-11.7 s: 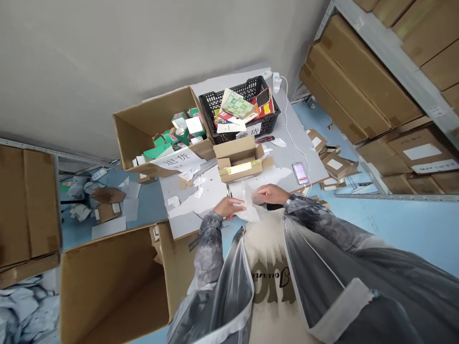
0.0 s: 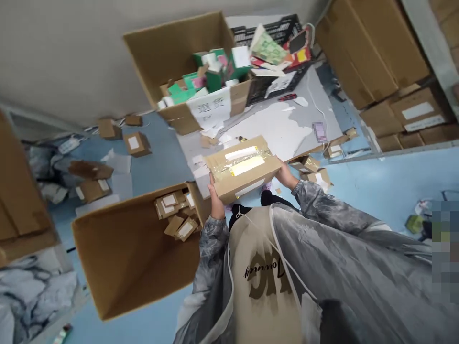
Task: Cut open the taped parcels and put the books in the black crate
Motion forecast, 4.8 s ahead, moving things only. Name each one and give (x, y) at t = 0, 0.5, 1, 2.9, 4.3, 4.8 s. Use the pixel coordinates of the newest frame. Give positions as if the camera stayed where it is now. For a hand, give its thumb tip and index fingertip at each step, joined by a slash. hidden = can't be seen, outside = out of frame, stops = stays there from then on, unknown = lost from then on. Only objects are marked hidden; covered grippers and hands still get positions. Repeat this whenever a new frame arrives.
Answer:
taped cardboard parcel with white labels: (242, 168) (295, 142) (282, 139) (294, 141) (294, 138) (292, 127)
right hand: (270, 152)/(262, 159) (312, 136)/(302, 141) unknown

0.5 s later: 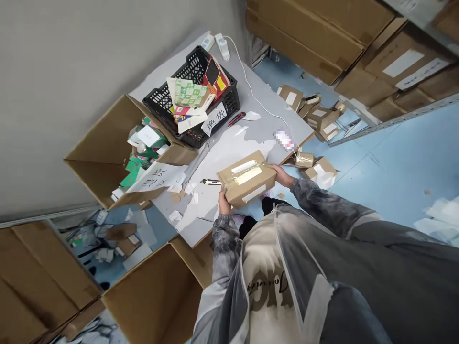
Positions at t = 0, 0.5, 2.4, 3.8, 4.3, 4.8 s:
taped cardboard parcel with white labels: (247, 179) (245, 167) (254, 168) (253, 166) (246, 156) (256, 164)
left hand: (223, 184)/(229, 180) (233, 170)/(228, 170) (240, 168)/(243, 173) (240, 176)/(233, 177) (231, 169)/(230, 170) (233, 168)/(232, 170)

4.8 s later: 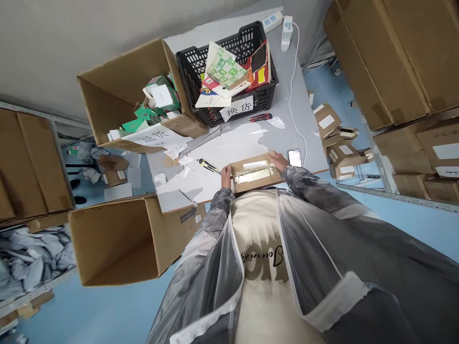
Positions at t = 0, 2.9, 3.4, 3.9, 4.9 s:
taped cardboard parcel with white labels: (254, 172) (252, 166) (257, 152) (254, 169) (247, 169)
left hand: (231, 165)/(230, 165) (255, 181)/(253, 175) (250, 170)/(244, 156) (258, 176)/(264, 171) (205, 173)/(206, 168)

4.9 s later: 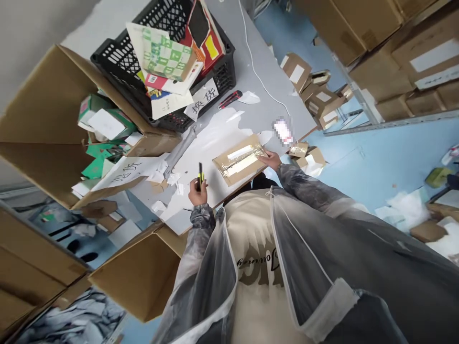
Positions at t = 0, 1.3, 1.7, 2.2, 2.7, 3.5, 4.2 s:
yellow and black utility knife: (200, 178) (237, 157) (214, 173) (219, 173) (226, 172) (223, 176) (228, 183)
left hand: (202, 182)/(200, 176) (233, 164)/(232, 161) (214, 177)/(214, 173) (221, 177)/(223, 174) (226, 175)/(229, 172) (221, 178)/(227, 178) (228, 183)/(230, 180)
right hand: (255, 156)/(256, 152) (257, 153)/(257, 147) (260, 148)/(263, 139) (242, 154)/(233, 137) (243, 153)/(234, 137) (239, 159)/(231, 146) (231, 150)/(239, 146)

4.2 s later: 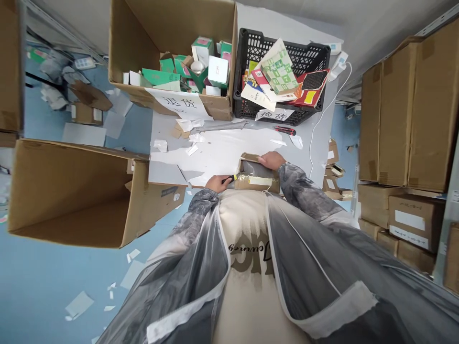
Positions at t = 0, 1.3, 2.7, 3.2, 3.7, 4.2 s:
yellow and black utility knife: (230, 179) (230, 177) (223, 178) (233, 164) (229, 165) (229, 168)
left hand: (231, 179)/(232, 177) (230, 177)/(233, 177) (219, 179)/(224, 181) (229, 165)/(233, 167) stops
right hand: (256, 159)/(261, 162) (253, 188)/(255, 172) (258, 166)/(257, 167) (255, 174)/(260, 178) (250, 171)/(251, 155) (248, 173)/(249, 157)

